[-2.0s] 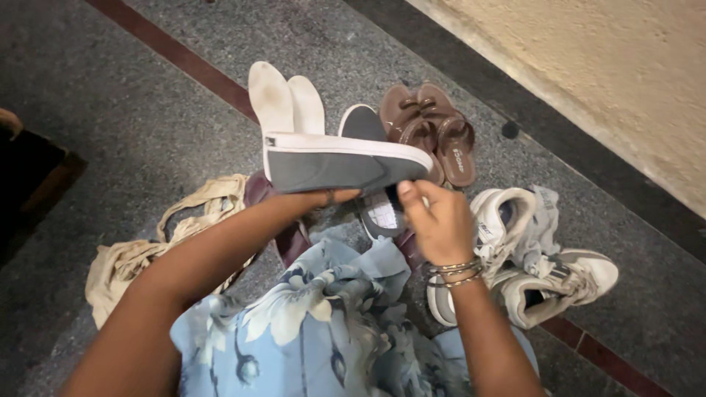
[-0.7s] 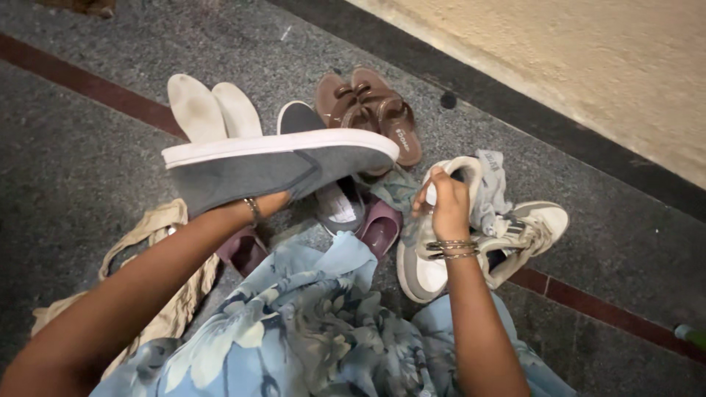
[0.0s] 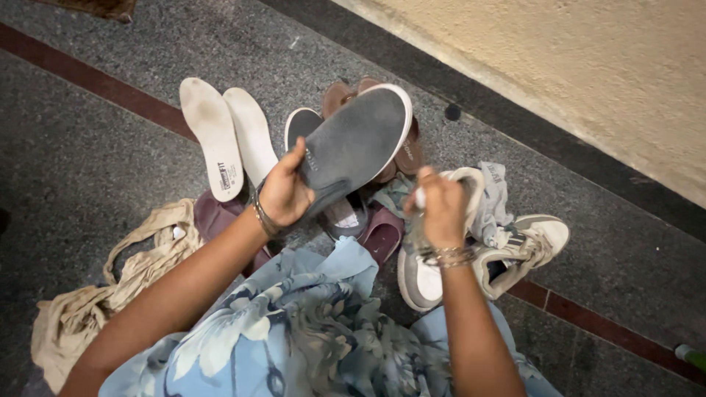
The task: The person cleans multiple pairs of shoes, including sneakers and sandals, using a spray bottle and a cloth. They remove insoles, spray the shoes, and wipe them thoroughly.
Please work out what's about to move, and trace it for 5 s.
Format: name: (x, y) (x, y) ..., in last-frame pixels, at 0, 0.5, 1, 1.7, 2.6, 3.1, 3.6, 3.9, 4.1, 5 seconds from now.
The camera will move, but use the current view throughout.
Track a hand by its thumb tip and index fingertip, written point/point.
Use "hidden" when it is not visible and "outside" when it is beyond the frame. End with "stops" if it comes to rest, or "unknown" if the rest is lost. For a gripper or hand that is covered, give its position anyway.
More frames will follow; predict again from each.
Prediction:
grey slip-on shoe: (336, 157) (330, 158) (324, 160) (319, 166) (311, 157) (340, 173) (356, 190) (369, 169) (360, 198) (345, 202)
small clear spray bottle: (417, 218) (421, 211) (413, 206) hidden (405, 265) stops
grey-green cloth: (393, 194) (393, 194) (393, 194) (393, 194) (396, 190) (392, 157) (386, 138) (337, 183) (408, 145) (232, 194)
left hand: (299, 139)/(335, 142) (265, 125)/(330, 132) (257, 121)/(324, 136) (270, 134)/(330, 145) (249, 135)/(309, 140) (285, 146)/(342, 157) (305, 171)/(361, 183) (317, 172)/(354, 176) (333, 190)/(355, 204) (341, 224)/(351, 205)
right hand: (428, 170)/(414, 194) (433, 168)/(416, 188) (419, 162)/(410, 183) (343, 192)/(355, 203) (401, 208)/(416, 201) (417, 170)/(423, 145) (412, 176)/(421, 147) (355, 214)/(361, 184) (426, 176)/(435, 150) (266, 228)/(252, 200)

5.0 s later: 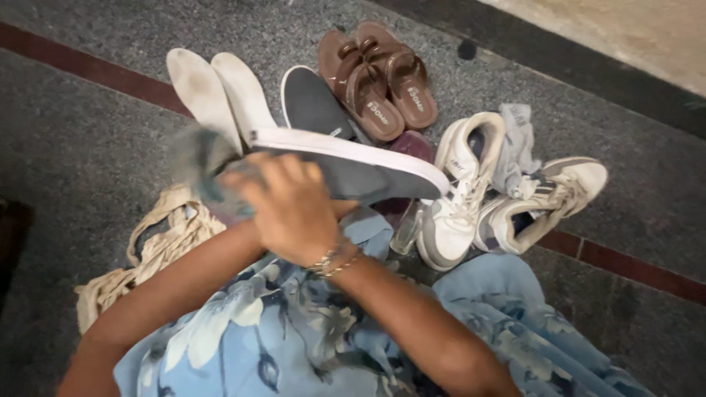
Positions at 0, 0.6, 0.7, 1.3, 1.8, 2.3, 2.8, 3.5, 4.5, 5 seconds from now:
grey slip-on shoe: (347, 168) (319, 146) (314, 146) (310, 136) (316, 139) (303, 119) (315, 112) (319, 81) (338, 128) (322, 128)
grey-green cloth: (207, 168) (417, 121) (336, 99) (321, 93) (448, 113) (452, 152) (362, 169) (362, 190) (319, 27) (349, 114)
left hand: (346, 191)/(355, 169) (340, 193)/(357, 172) (348, 192)/(368, 171) (334, 192)/(338, 183) (334, 169)/(336, 149) (292, 119)/(303, 119) (246, 106)/(303, 103) (245, 84)/(302, 67) (293, 124)/(326, 122) (291, 114)/(326, 111)
right hand: (263, 202)/(244, 174) (446, 135)/(416, 108) (389, 125)/(346, 88) (380, 127)/(333, 99) (469, 129)/(447, 110) (471, 160)/(459, 130) (395, 169)/(388, 158) (383, 170)/(375, 157) (361, 105)/(353, 69) (392, 159)/(372, 133)

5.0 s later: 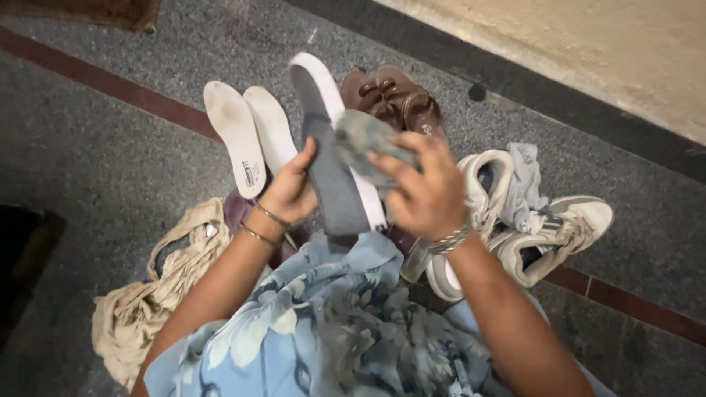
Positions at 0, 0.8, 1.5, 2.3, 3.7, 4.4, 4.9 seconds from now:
grey slip-on shoe: (334, 154) (326, 130) (352, 195) (355, 204) (290, 111) (310, 139) (328, 139)
grey-green cloth: (370, 146) (342, 212) (481, 129) (357, 174) (386, 193) (377, 252) (442, 168)
left hand: (306, 141)/(338, 139) (313, 150)/(337, 151) (331, 228)/(327, 215) (331, 208)/(342, 201) (233, 96)/(295, 83) (263, 113)/(312, 107) (334, 182)/(331, 113)
right hand: (401, 184)/(383, 160) (371, 219)/(356, 212) (506, 124)/(496, 104) (367, 231)/(376, 196) (425, 214)/(403, 191) (361, 228)/(351, 226) (452, 171)/(451, 151)

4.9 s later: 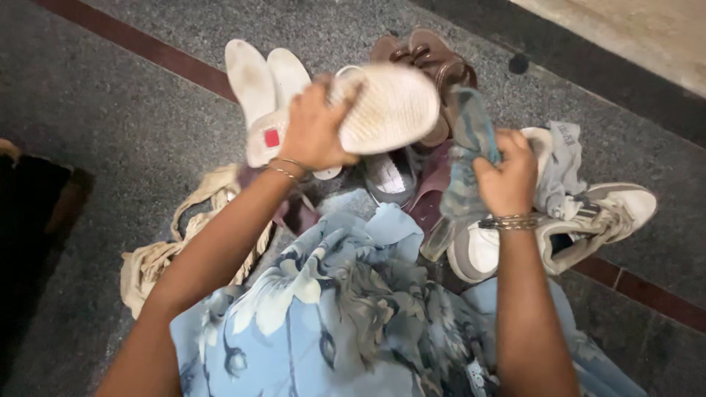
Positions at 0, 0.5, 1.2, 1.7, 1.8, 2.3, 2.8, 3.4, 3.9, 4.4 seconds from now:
grey slip-on shoe: (351, 114) (331, 153) (321, 133) (379, 157) (380, 139) (340, 132) (368, 176) (354, 133) (265, 89) (280, 105)
grey-green cloth: (469, 154) (427, 214) (399, 234) (507, 176) (515, 131) (492, 160) (474, 116) (382, 89) (453, 157) (428, 180)
white insole: (250, 88) (250, 88) (223, 97) (229, 109) stops
left hand: (353, 159)/(357, 85) (350, 192)/(393, 163) (247, 161)/(217, 115) (336, 188)/(348, 95) (345, 173)/(351, 85) (329, 167)/(318, 94) (354, 191)/(352, 150) (335, 138)/(357, 147) (238, 94)/(275, 95) (254, 114)/(239, 99)
right hand: (479, 159)/(481, 137) (392, 199)/(393, 176) (381, 186)/(373, 177) (462, 115)/(445, 122) (531, 62)/(512, 85) (494, 136)/(501, 119) (481, 100)/(490, 76) (383, 149)/(379, 128) (463, 174)/(443, 155) (425, 188)/(421, 167)

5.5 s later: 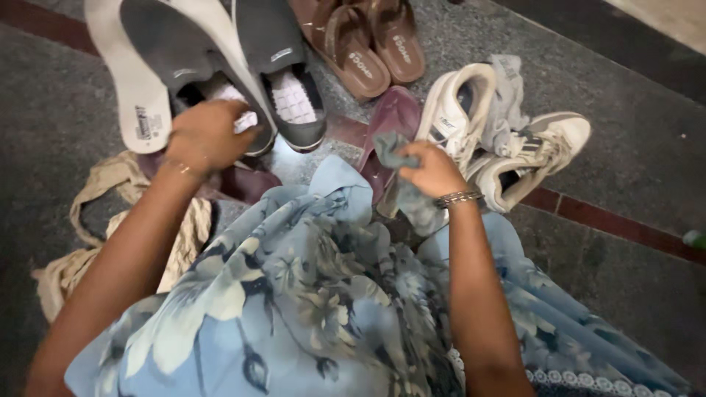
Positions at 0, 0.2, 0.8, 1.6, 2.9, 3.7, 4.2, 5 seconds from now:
small clear spray bottle: (389, 201) hidden hidden hidden (379, 183) (403, 179) (380, 189) (382, 130)
grey-green cloth: (406, 182) (395, 166) (391, 171) stops
brown strappy sandal: (393, 33) (393, 33) (382, 2) (276, 62) (277, 103) (268, 116) (296, 137) (268, 144)
left hand: (256, 134)/(247, 114) (326, 127)/(332, 110) (323, 66)/(331, 63) (268, 51)/(305, 40) (240, 55)/(297, 60) (229, 70)/(291, 76) (285, 108)/(319, 107) (241, 91)/(312, 113)
right hand: (404, 170)/(402, 153) (394, 161)/(393, 143) (375, 33)/(382, 34) (374, 121)/(365, 110) (384, 176)/(398, 181) (444, 137)/(422, 133) (433, 107)/(392, 142) (466, 51)/(411, 91)

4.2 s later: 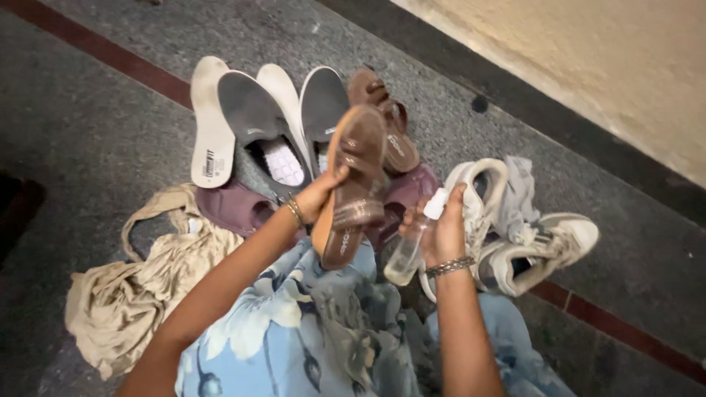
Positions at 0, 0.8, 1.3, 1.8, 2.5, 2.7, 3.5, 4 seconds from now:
small clear spray bottle: (413, 240) (423, 192) (416, 170) (395, 229) (413, 181) (420, 181) (416, 200) (401, 211)
brown strappy sandal: (351, 187) (330, 189) (360, 194) (351, 189) (345, 188) (346, 186) (326, 153) (303, 131)
left hand: (342, 166)/(365, 170) (311, 148)/(360, 174) (344, 171)/(368, 183) (345, 168)/(357, 173) (339, 166)/(350, 172) (339, 166)/(351, 169) (307, 129)/(336, 135) (275, 116)/(310, 108)
right hand: (462, 183)/(424, 206) (492, 146)/(447, 167) (442, 152)/(405, 155) (404, 170)/(390, 202) (413, 154)/(410, 178) (419, 147)/(417, 172) (401, 181)/(408, 197) (382, 196)/(399, 208)

